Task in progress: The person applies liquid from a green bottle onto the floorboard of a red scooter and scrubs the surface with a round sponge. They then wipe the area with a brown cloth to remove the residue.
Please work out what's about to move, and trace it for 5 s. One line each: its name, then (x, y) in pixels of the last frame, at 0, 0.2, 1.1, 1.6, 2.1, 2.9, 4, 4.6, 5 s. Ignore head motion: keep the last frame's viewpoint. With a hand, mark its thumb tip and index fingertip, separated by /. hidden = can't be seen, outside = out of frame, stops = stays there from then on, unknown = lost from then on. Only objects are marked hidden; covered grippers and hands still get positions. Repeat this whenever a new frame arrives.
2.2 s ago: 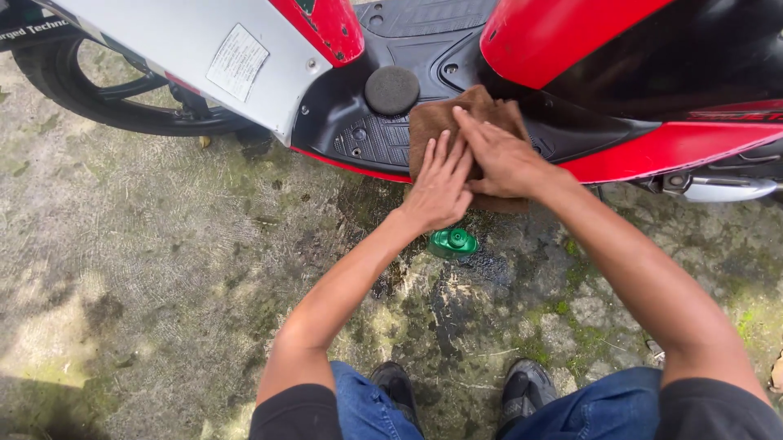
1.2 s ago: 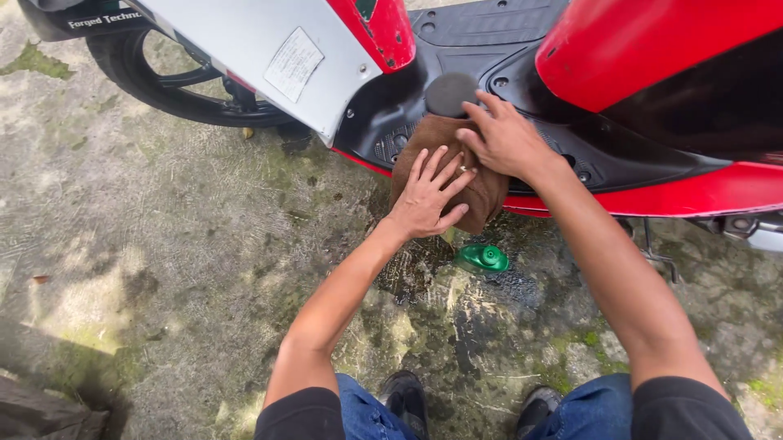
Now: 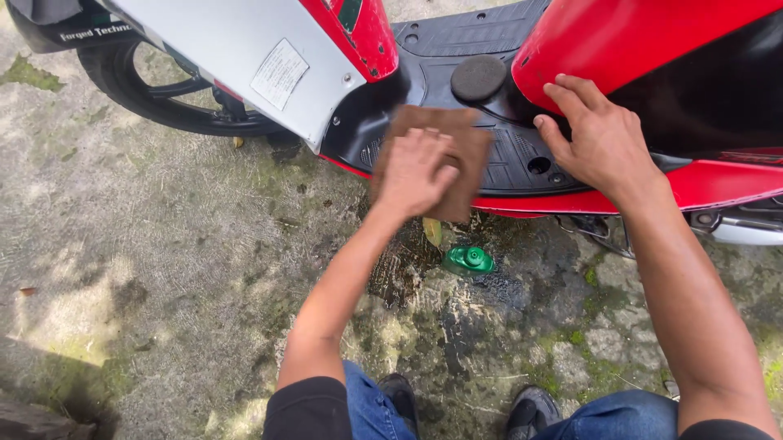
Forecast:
brown cloth: (431, 163) (379, 143) (388, 151) (531, 170) (420, 153) (597, 160) (389, 134) (433, 148) (400, 153)
left hand: (454, 171)/(446, 137) (403, 150)/(389, 120) (414, 189)/(408, 138) (573, 204)/(561, 146) (444, 193)/(447, 147) (637, 191)/(626, 136) (412, 139)/(399, 110) (464, 173)/(458, 121) (424, 196)/(422, 141)
right hand: (545, 118)/(554, 86) (559, 121)/(561, 93) (588, 152)/(581, 132) (613, 156)/(603, 139) (715, 177)/(715, 161) (771, 165)/outside (620, 172)/(617, 152) (558, 156)/(547, 133) (552, 167)/(542, 143)

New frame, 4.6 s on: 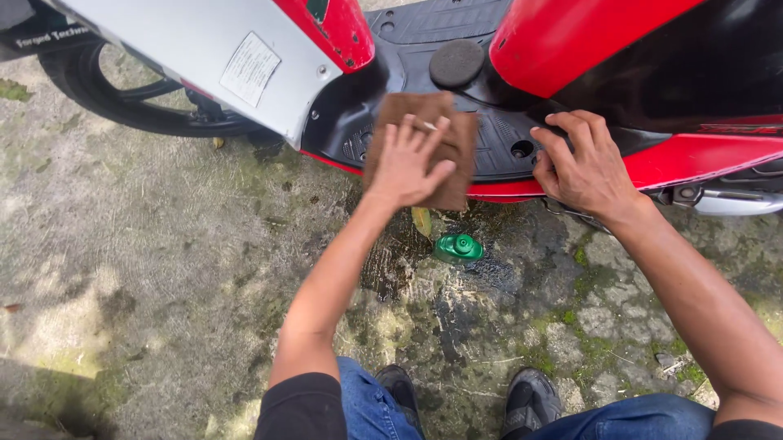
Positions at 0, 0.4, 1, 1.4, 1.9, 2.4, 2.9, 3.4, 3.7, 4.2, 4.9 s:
brown cloth: (422, 149) (390, 155) (496, 155) (467, 148) (448, 149) (469, 113) (451, 137) (459, 145) (462, 148) (472, 136) (488, 151)
left hand: (455, 172)/(445, 121) (416, 197)/(411, 142) (473, 148)/(471, 113) (458, 181)/(454, 136) (421, 129)/(429, 116) (418, 106)/(419, 80) (418, 139)/(407, 131) (424, 146)/(415, 137) (436, 166)/(439, 148) (452, 135)/(461, 126) (429, 145)/(439, 116)
right hand: (546, 151)/(533, 129) (541, 162)/(529, 139) (533, 154)/(566, 87) (464, 193)/(449, 139) (458, 159)/(467, 111) (517, 85)/(507, 70) (488, 133)/(501, 116) (449, 194)/(437, 153) (494, 183)/(474, 149) (486, 136)/(485, 108) (461, 202)/(460, 165)

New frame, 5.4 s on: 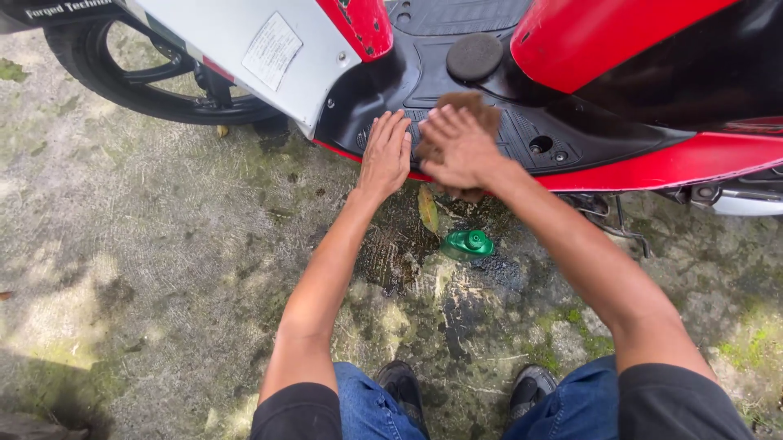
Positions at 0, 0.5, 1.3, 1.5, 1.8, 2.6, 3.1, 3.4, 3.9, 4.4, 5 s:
brown cloth: (459, 141) (620, 158) (614, 161) (525, 131) (534, 133) (493, 176) (732, 139) (702, 79) (720, 117) (739, 110) outside
left hand: (410, 134)/(409, 118) (421, 151)/(412, 119) (446, 162)/(441, 130) (452, 161)/(446, 127) (451, 162)/(446, 126) (444, 158)/(443, 123) (454, 161)/(443, 125) (473, 168)/(462, 130) (538, 165)/(533, 119) (611, 159)/(607, 99) (615, 104)/(608, 46)
right hand: (426, 165)/(431, 121) (575, 209)/(572, 145) (572, 202)/(573, 146) (488, 155)/(498, 110) (504, 171)/(507, 117) (498, 225)/(471, 187) (633, 172)/(703, 117) (615, 128)/(667, 51) (643, 162)/(690, 93) (663, 137)/(759, 74) (698, 118)/outside

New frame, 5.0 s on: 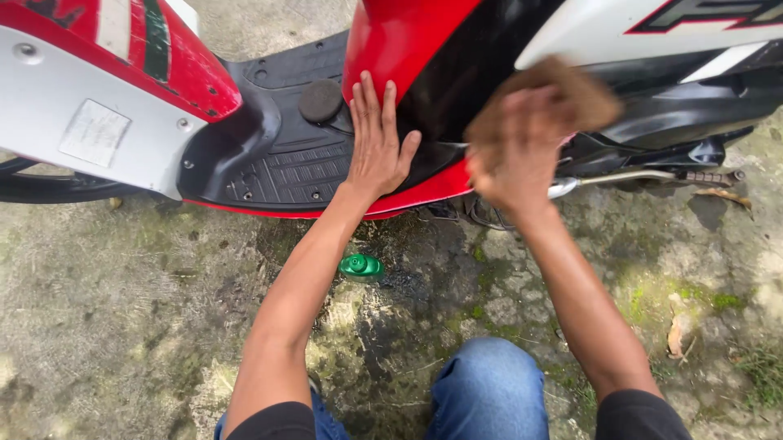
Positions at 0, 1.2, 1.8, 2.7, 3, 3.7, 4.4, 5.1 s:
brown cloth: (541, 112) (405, 88) (361, 53) (453, 127) (396, 187) (412, 183) (592, 92) (543, 99)
left hand: (414, 126)/(388, 82) (348, 114)/(352, 80) (324, 112)/(330, 83) (358, 143)/(354, 112) (365, 123)/(362, 143) (392, 150)/(394, 122) (355, 136)/(349, 110) (364, 161)/(352, 131)
right hand: (485, 127)/(536, 89) (394, 140)/(371, 80) (355, 106)/(340, 45) (428, 184)/(408, 122) (399, 192)/(393, 187) (405, 175)/(401, 163) (585, 81)/(580, 82) (509, 112)/(510, 84)

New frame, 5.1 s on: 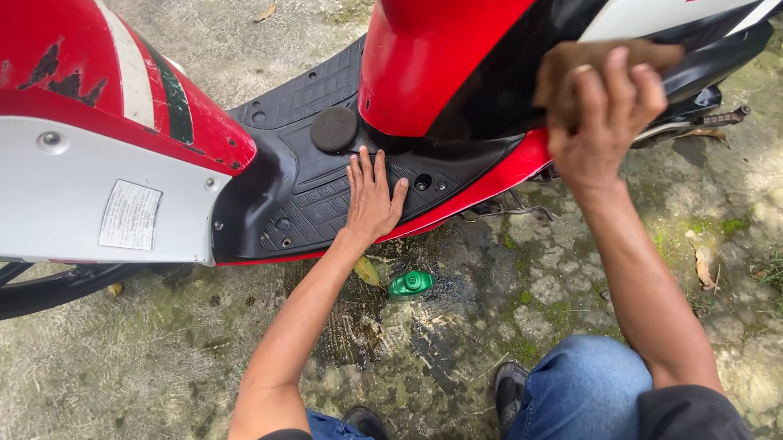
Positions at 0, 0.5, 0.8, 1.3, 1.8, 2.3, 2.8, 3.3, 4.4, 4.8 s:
brown cloth: (602, 78) (586, 29) (496, 129) (480, 136) (502, 110) (506, 126) (664, 66) (683, 47) outside (521, 108)
right hand: (560, 98)/(569, 71) (544, 53)/(555, 6) (485, 129)/(469, 117) (471, 138)/(450, 125) (489, 120)/(476, 93) (493, 138)/(480, 116) (654, 78)/(684, 57) (667, 67)/(691, 32) outside (504, 115)/(502, 81)

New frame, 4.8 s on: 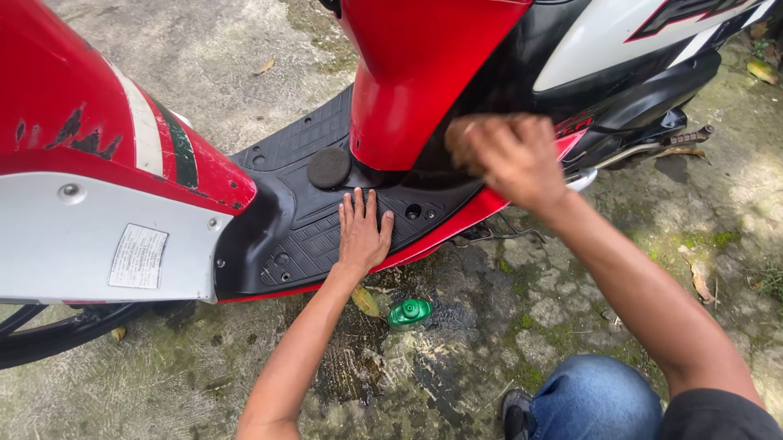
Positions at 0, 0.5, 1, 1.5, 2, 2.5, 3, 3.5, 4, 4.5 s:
brown cloth: (492, 142) (453, 165) (452, 163) (496, 107) (529, 67) (529, 90) (504, 151) (488, 154) (552, 34) (545, 36)
right hand: (478, 149)/(471, 119) (448, 174)/(427, 149) (444, 161)/(428, 146) (475, 127)/(475, 93) (518, 88)/(528, 54) (517, 104)/(525, 74) (491, 163)/(495, 139) (479, 164)/(468, 158) (524, 55)/(522, 19) (539, 47)/(543, 30)

